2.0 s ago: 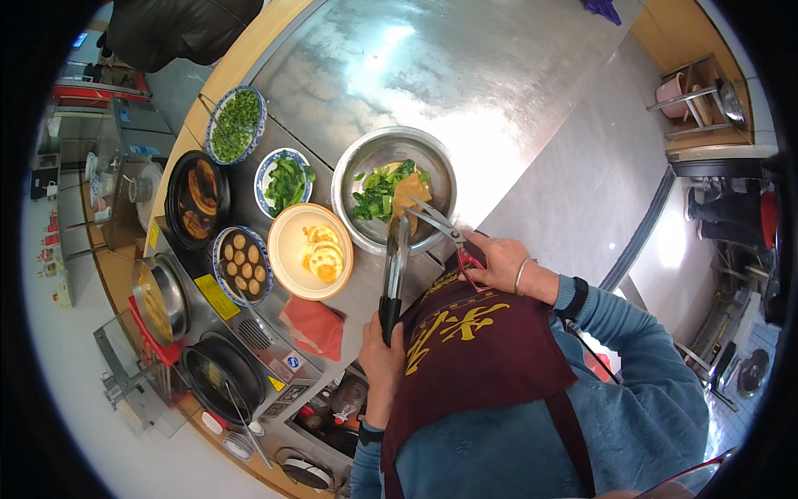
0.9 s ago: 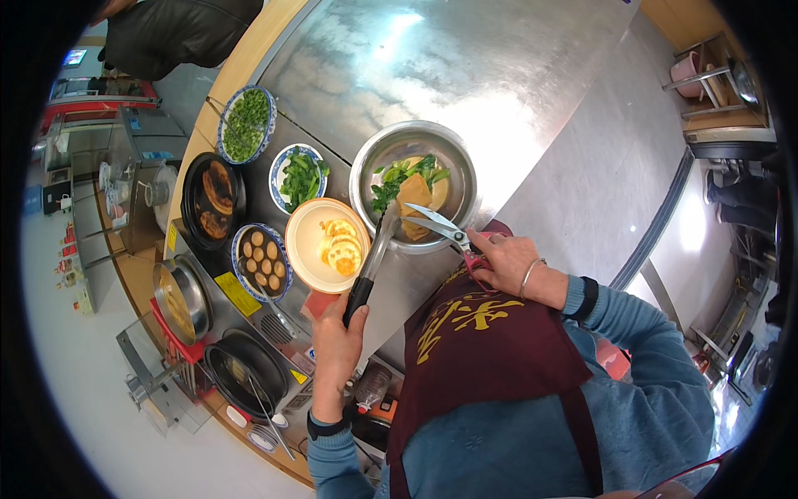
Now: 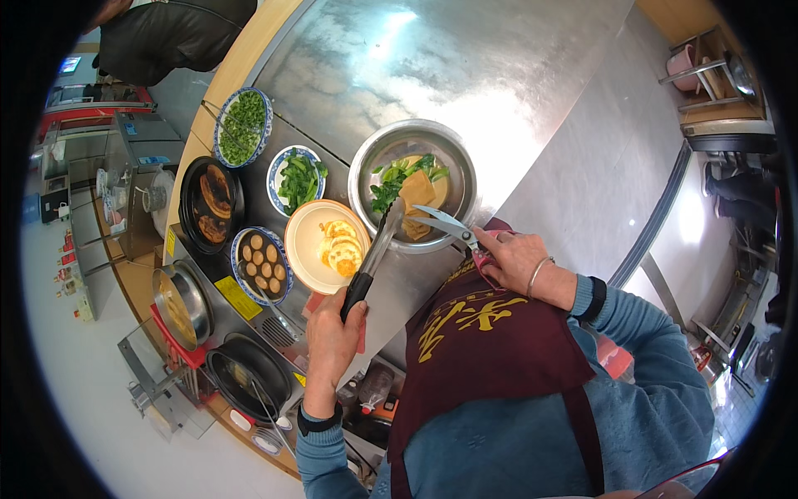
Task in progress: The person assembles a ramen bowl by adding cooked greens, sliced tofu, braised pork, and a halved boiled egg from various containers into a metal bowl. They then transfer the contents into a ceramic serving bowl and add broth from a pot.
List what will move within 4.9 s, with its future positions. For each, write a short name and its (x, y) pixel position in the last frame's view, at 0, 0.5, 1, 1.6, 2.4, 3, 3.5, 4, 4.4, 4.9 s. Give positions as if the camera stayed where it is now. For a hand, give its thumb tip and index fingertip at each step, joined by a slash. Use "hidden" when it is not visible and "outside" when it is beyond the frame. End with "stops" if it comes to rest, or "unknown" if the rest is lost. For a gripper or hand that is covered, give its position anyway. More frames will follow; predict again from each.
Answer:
metal tongs with black handles: (374, 258) (373, 258) (372, 260) (396, 279) (404, 268) (386, 307) (404, 271) (407, 302) (441, 349) (409, 264)
red-handled scissors: (464, 233) (463, 233) (465, 234) (485, 226) (484, 226) (474, 217) (481, 206) (479, 201) (488, 174) (496, 187)
left hand: (361, 303)/(349, 289) (358, 304)/(344, 286) (359, 306)/(349, 291) (388, 327)/(367, 301) (397, 320)/(378, 294) (382, 364)/(362, 342) (411, 321)/(386, 302) (420, 356)/(395, 342) (473, 381)/(447, 381) (422, 305)/(402, 289)
right hand: (486, 268)/(480, 229) (486, 266)/(479, 228) (487, 265)/(480, 228) (503, 254)/(498, 226) (500, 253)/(498, 225) (495, 244)/(490, 217) (503, 224)/(495, 205) (501, 219)/(491, 198) (514, 195)/(500, 166) (521, 207)/(507, 177)

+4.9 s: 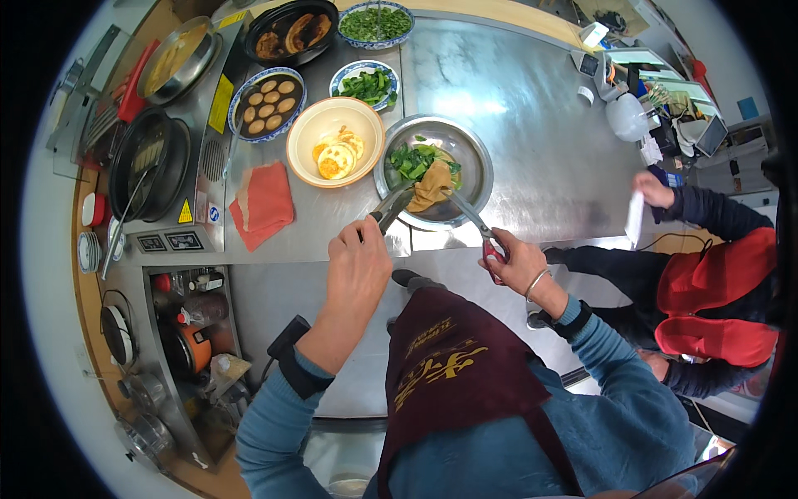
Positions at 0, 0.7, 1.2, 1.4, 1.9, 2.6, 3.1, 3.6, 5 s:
metal tongs with black handles: (390, 207) (371, 253) (363, 301) (367, 305) (368, 305) (410, 392) (407, 420) (403, 442) (338, 147)
red-handled scissors: (483, 231) (489, 218) (478, 208) (490, 204) (488, 192) (398, 405) outside (381, 457) (477, 281)
stainless steel bowl: (434, 172) (434, 172) (434, 172) (434, 172) (434, 172) (434, 172) (434, 172) (434, 172) (416, 247)
tan tofu sheet: (431, 186) (435, 187) (436, 190) (436, 191) (428, 192) (428, 192) (428, 192) (428, 192) (411, 263)
left hand: (362, 247)/(364, 219) (359, 309)/(344, 280) (373, 359)/(347, 339) (378, 358)/(351, 342) (384, 358)/(355, 343) (434, 394)/(427, 402) (456, 435)/(458, 440) (394, 436)/(388, 437) (321, 196)/(316, 169)
right hand: (487, 258)/(494, 232) (506, 254)/(504, 217) (501, 228)/(492, 205) (511, 221)/(501, 201) (512, 202)/(500, 187) (416, 390)/(393, 401) outside (394, 455)/(385, 454) (457, 284)/(471, 268)

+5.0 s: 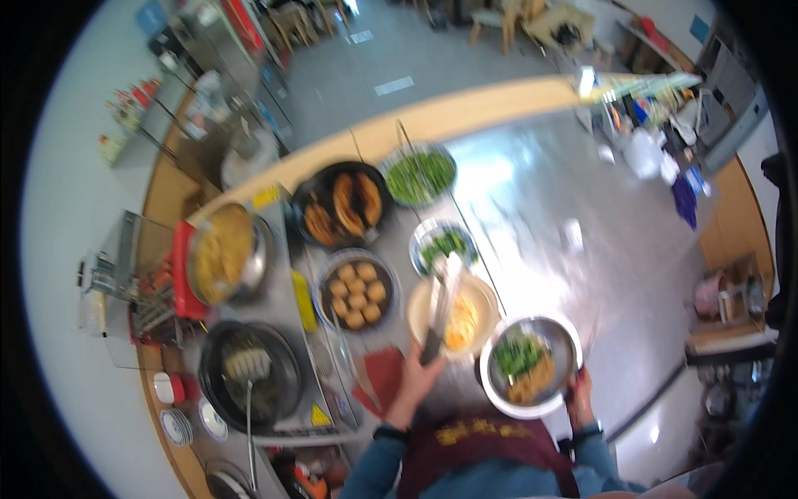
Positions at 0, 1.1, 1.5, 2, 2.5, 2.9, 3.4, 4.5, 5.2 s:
metal tongs with black handles: (440, 308) (363, 266) (431, 296) (422, 291) (432, 309) (438, 302) (458, 297) (463, 293) (459, 288)
red-handled scissors: (581, 366) (503, 336) (526, 339) (454, 309) (453, 291) (462, 286) (483, 293) stops
stainless steel bowl: (531, 364) (439, 345) stops
beige bowl of fried eggs: (454, 314) (510, 234) stops
slotted metal spatula: (248, 393) (248, 393) (248, 393) (248, 393) (248, 393) (240, 404) (237, 259) (285, 222) (322, 210)
tan tofu sheet: (532, 379) (447, 360) stops
long curved braised pork slice: (345, 205) (345, 205) (345, 205) (345, 205) (345, 205) (345, 205) (345, 205) (345, 205) (347, 228)
left hand: (444, 356)/(426, 333) (374, 316)/(365, 313) (433, 346)/(420, 340) (430, 335)/(419, 329) (275, 412)/(253, 403) (250, 463)/(238, 459) (222, 343)/(208, 318) (258, 248)/(254, 246) (310, 244)/(304, 247)
right hand: (567, 375)/(572, 356) (496, 359)/(502, 344) (515, 364)/(524, 346) (445, 336)/(453, 310) (447, 333)/(451, 305) (457, 334)/(460, 302) (475, 327)/(476, 298) (480, 320)/(481, 293) (474, 319)/(477, 293)

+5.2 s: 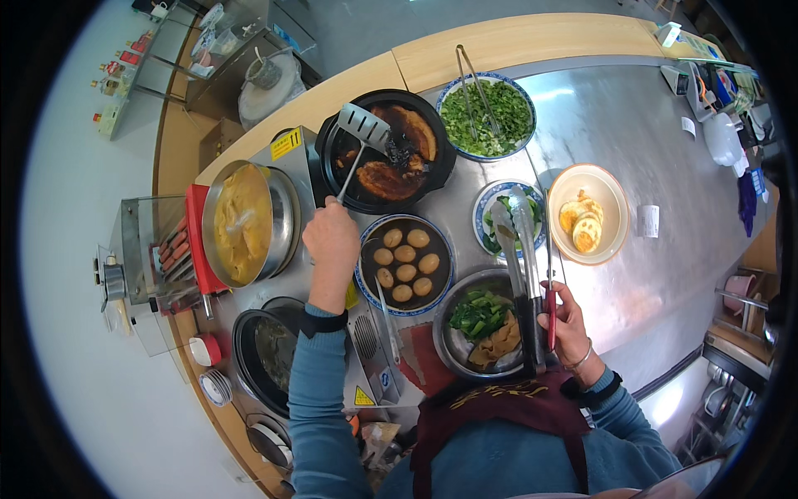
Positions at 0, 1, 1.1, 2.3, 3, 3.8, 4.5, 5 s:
metal tongs with black handles: (524, 277) (520, 280) (520, 280) (514, 282) (494, 275) (485, 227) (503, 244) (504, 244)
red-handled scissors: (550, 281) (546, 279) (545, 280) (538, 283) (518, 277) (509, 231) (526, 245) (528, 243)
slotted metal spatula: (355, 160) (349, 166) (348, 167) (354, 155) (372, 162) (338, 144) (355, 171) (379, 170)
braised pork slice: (415, 130) (411, 133) (410, 134) (407, 123) (381, 119) (374, 111) stops
long curved braised pork slice: (388, 182) (384, 185) (384, 185) (406, 186) (429, 172) (378, 159) (359, 159) (359, 162)
short braised pork slice: hidden hidden hidden (361, 134) (361, 145) (423, 161) (407, 170) (407, 170)
left hand: (343, 210)/(335, 212) (335, 225)/(324, 214) (333, 227)/(322, 215) (279, 185)/(286, 168) (302, 186)/(307, 173) (283, 186)/(281, 185) (316, 224)/(309, 223) (341, 212)/(338, 223)
right hand: (536, 320)/(542, 285) (532, 317)/(538, 281) (532, 318)/(538, 281) (523, 322)/(531, 287) (504, 318)/(513, 279) (494, 266)/(504, 231) (513, 281)/(520, 246) (519, 282)/(524, 247)

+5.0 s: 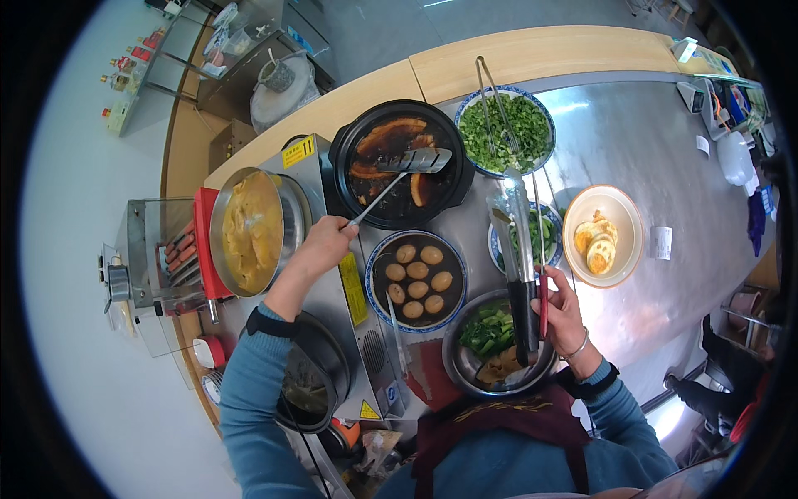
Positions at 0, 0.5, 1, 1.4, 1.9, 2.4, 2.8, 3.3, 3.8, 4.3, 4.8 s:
metal tongs with black handles: (519, 264) (520, 266) (518, 265) (511, 245) (445, 146) (433, 157) (434, 143) (436, 176) (486, 193) (560, 299) (566, 370)
red-handled scissors: (542, 264) (542, 266) (542, 266) (534, 242) (450, 114) (426, 127) (428, 113) (422, 140) (490, 154) (578, 269) (585, 350)
slotted metal spatula: (394, 183) (393, 180) (395, 178) (396, 175) (400, 170) (398, 174) (399, 175) (401, 178) (392, 188) (386, 240) (438, 344)
braised pork slice: (390, 132) (390, 132) (381, 133) (378, 133) (359, 138) (360, 145) (361, 147) (368, 146) (365, 156) (382, 212) (492, 343)
left hand: (355, 226)/(351, 236) (371, 231)/(368, 234) (378, 225)/(373, 227) (387, 224)/(383, 225) (394, 227)/(387, 227) (398, 233)/(391, 235) (398, 239)/(391, 240) (402, 248)/(393, 245) (394, 263)/(384, 257) (379, 353)/(368, 341) (417, 422)/(410, 412)
right hand: (532, 304)/(538, 268) (532, 303)/(538, 269) (531, 301)/(538, 267) (528, 278)/(532, 239) (450, 146)/(449, 125) (431, 150)/(430, 142) (429, 139)/(431, 129) (431, 169)/(430, 156) (494, 195)/(492, 164) (577, 314)/(570, 270) (575, 387)/(577, 347)

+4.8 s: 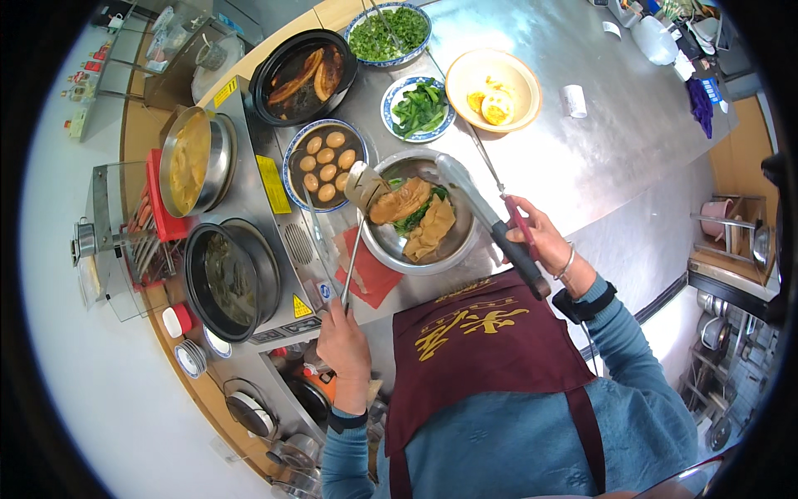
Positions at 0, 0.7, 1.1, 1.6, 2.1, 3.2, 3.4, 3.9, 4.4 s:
metal tongs with black handles: (491, 222) (481, 235) (475, 227) (455, 226) (436, 224) (389, 245) (400, 248) stops
red-handled scissors: (505, 196) (494, 218) (499, 227) (479, 225) (454, 222) (475, 228) (464, 217) (479, 217) (468, 218)
slotted metal spatula: (359, 227) (369, 218) (226, 277) (236, 293) stops
braised pork slice: (400, 201) (403, 212) (403, 212) (403, 212) (403, 212) (407, 204) (407, 216) stops
left hand: (351, 312)/(338, 298) (352, 298)/(339, 285) (270, 353)/(265, 345) (253, 344)/(241, 339) (456, 279)/(440, 253) (382, 293)/(367, 266) (388, 299)/(376, 273) (397, 303)/(381, 277) (396, 306)/(376, 280)
right hand: (505, 235)/(500, 199) (492, 243)/(488, 212) (492, 241)/(484, 211) (475, 244)/(471, 215) (456, 247)/(456, 222) (479, 233)/(472, 239) (464, 217)/(466, 232) (475, 223)/(479, 235) (461, 230)/(472, 230)

